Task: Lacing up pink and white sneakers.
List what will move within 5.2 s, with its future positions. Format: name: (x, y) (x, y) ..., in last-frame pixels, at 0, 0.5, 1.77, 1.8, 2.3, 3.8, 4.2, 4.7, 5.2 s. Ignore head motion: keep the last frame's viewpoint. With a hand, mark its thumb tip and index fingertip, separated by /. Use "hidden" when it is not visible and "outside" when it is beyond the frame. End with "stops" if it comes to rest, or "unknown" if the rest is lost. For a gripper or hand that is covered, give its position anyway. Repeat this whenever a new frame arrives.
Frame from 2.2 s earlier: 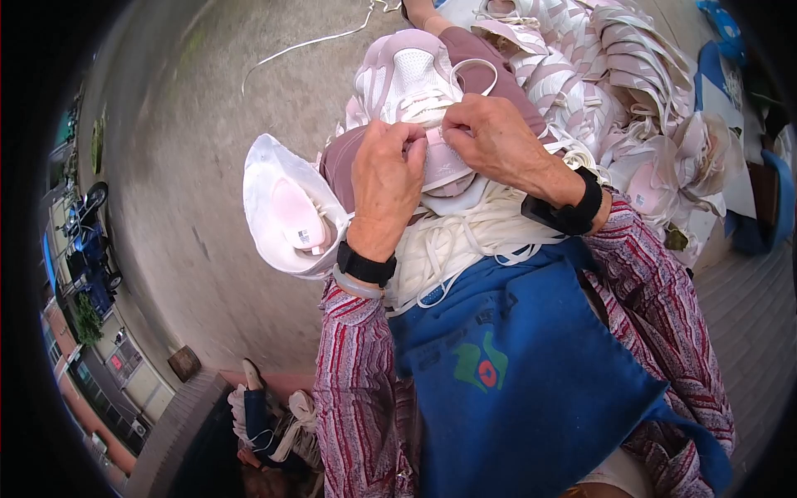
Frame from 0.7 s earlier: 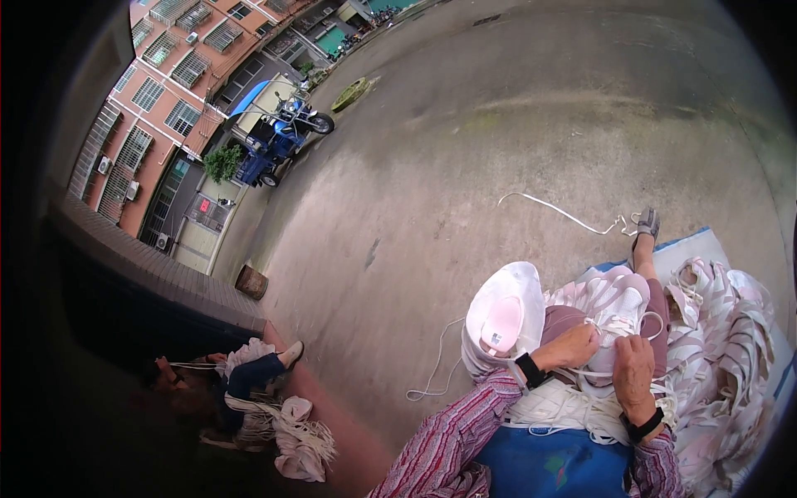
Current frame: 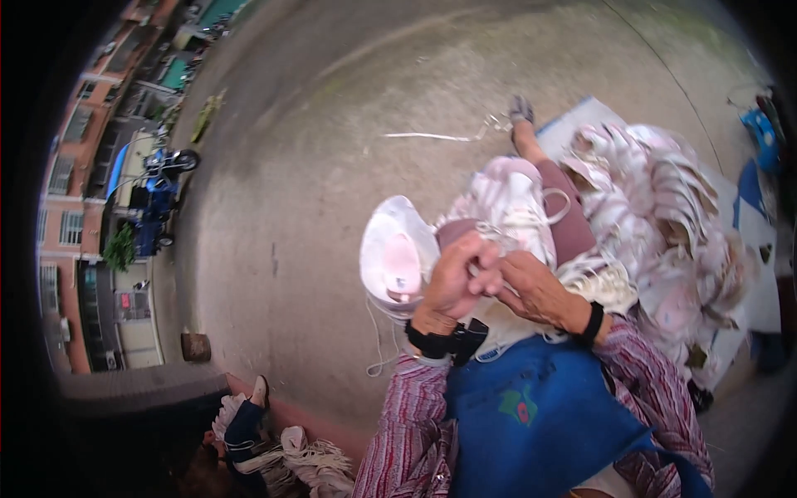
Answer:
left hand: (475, 237)/(478, 254) (240, 307)/(237, 311) (515, 238)/(511, 230) (516, 238)/(511, 230) (491, 236)/(485, 241) (506, 248)/(509, 241) (505, 245)/(508, 236) (510, 245)/(508, 241) (509, 266)/(513, 260)
right hand: (492, 291)/(494, 276) (626, 237)/(622, 250) (543, 237)/(543, 239) (543, 238)/(542, 239) (563, 228)/(560, 229) (541, 251)/(543, 245) (541, 248)/(542, 241) (538, 251)/(542, 246) (562, 272)/(566, 268)

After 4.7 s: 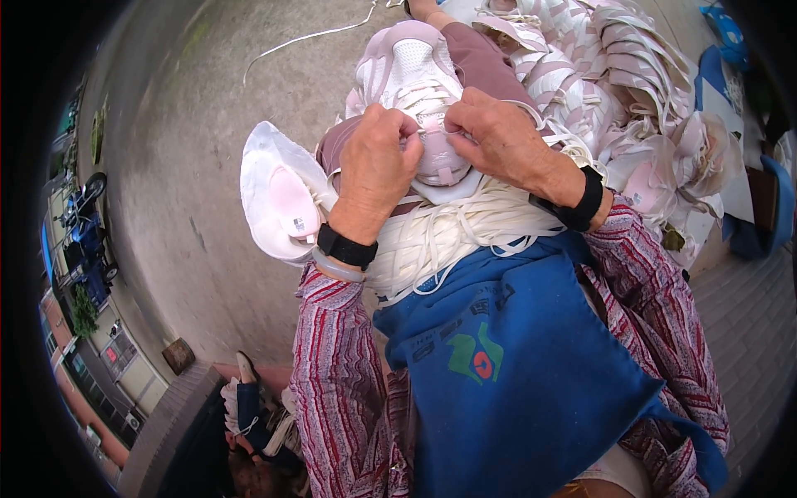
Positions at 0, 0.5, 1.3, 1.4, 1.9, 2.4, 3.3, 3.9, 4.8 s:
white shoelace: (426, 107) (426, 111) (420, 116) (420, 118) (439, 122) (424, 108) stops
left hand: (412, 137)/(408, 133) (416, 166)/(420, 157) (229, 217)/(231, 204) (274, 190)/(280, 183) (456, 145)/(449, 127) (402, 143)/(405, 128) (386, 148)/(384, 139) (258, 189)/(256, 185) (406, 135)/(393, 138)
right hand: (454, 137)/(457, 128) (495, 157)/(499, 152) (456, 115)/(461, 111) (465, 119)/(472, 118) (464, 134)/(452, 134) (458, 119)/(450, 110) (465, 108)/(466, 119) (445, 126)/(441, 118) (454, 114)/(455, 112)

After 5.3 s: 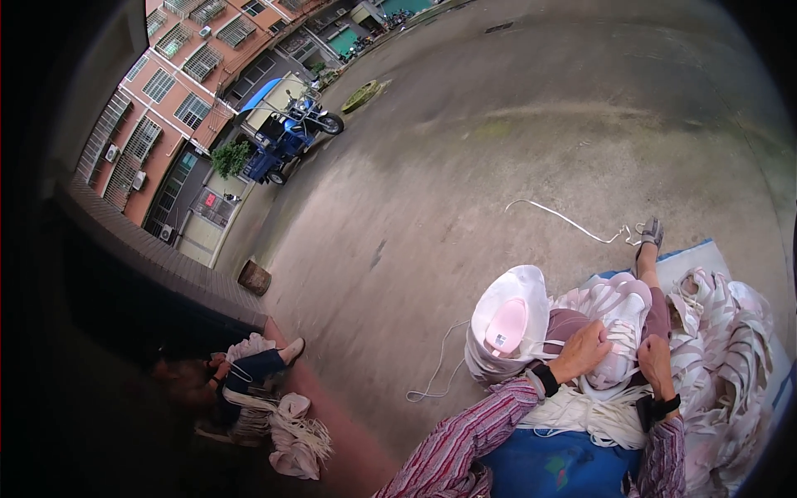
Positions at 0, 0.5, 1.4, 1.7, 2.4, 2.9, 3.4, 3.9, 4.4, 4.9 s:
left hand: (608, 342)/(600, 336) (599, 338)/(593, 336) (599, 336)/(593, 333) (602, 343)/(600, 338) (596, 339)/(594, 334) (579, 349)/(582, 343) (570, 350)/(573, 347) (579, 348)/(583, 346) (582, 344)/(583, 342) (586, 340)/(588, 337)
right hand: (646, 341)/(647, 345) (636, 356)/(636, 361) (619, 363)/(629, 345) (624, 375)/(636, 365) (651, 373)/(650, 372) (629, 363)/(633, 353) (626, 359)/(628, 355) (652, 368)/(651, 361) (656, 357)/(648, 364) (633, 372)/(635, 361)

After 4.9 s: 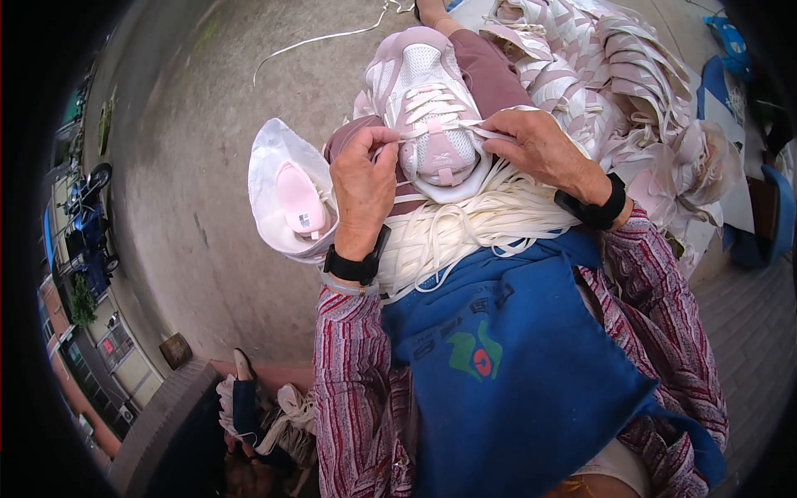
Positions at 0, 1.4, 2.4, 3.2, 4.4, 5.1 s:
left hand: (392, 144)/(394, 138) (399, 138)/(391, 133) (414, 159)/(396, 135) (406, 148)/(404, 132) (424, 140)/(421, 138) (408, 153)/(402, 149)
right hand: (489, 140)/(483, 125) (481, 126)/(486, 124) (468, 142)/(478, 125) (469, 141)/(459, 125) (455, 132)/(463, 126) (425, 175)/(421, 167)

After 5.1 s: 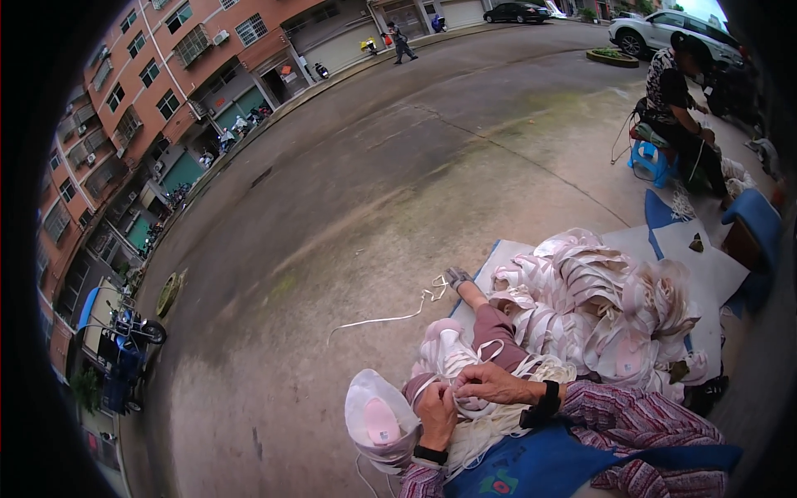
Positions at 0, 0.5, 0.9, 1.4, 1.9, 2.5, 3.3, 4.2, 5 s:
left hand: (450, 389)/(446, 387) (467, 406)/(461, 405) (461, 390)/(477, 398) (470, 390)/(483, 395) (485, 396)/(500, 408) (492, 404)/(504, 415) (507, 422)/(516, 437) (491, 416)/(495, 414) (420, 408)/(431, 416)
right hand: (460, 394)/(457, 392) (454, 391)/(453, 389) (458, 444)/(455, 443) (519, 456)/(481, 445) (649, 423)/(595, 462) (649, 396)/(612, 432) (475, 399)/(475, 412) (481, 397)/(485, 401) (506, 353)/(500, 358)

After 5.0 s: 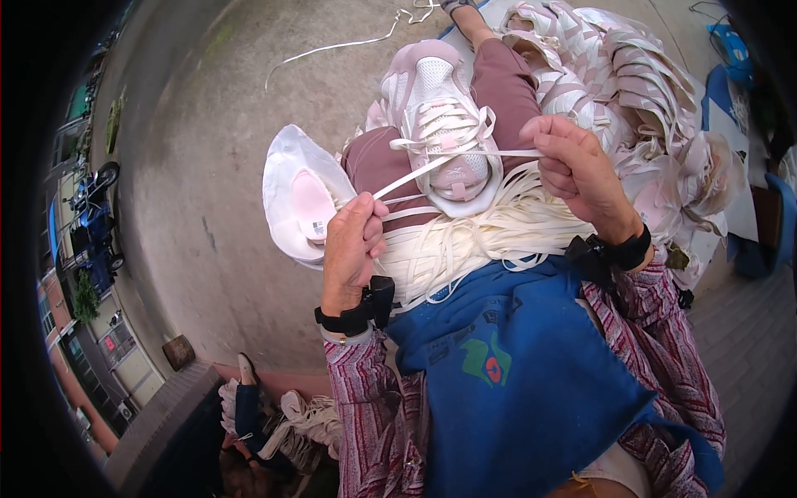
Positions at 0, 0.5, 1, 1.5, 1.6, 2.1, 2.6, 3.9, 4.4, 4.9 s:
left hand: (370, 194)/(387, 208) (311, 185)/(320, 208) (330, 175)/(334, 198) (381, 190)/(383, 181) (381, 185)/(381, 181) (391, 179)/(391, 177) (396, 170)/(393, 168) (424, 179)/(413, 162) (417, 175)/(423, 159) (426, 169)/(431, 164)
right hand: (538, 136)/(523, 140) (547, 109)/(531, 104) (559, 146)/(548, 137) (545, 165)/(538, 156) (544, 163)/(539, 155) (546, 154)/(544, 149) (510, 144)/(509, 141) (492, 165)/(506, 153) (501, 158)/(493, 147) (491, 167)/(493, 159)

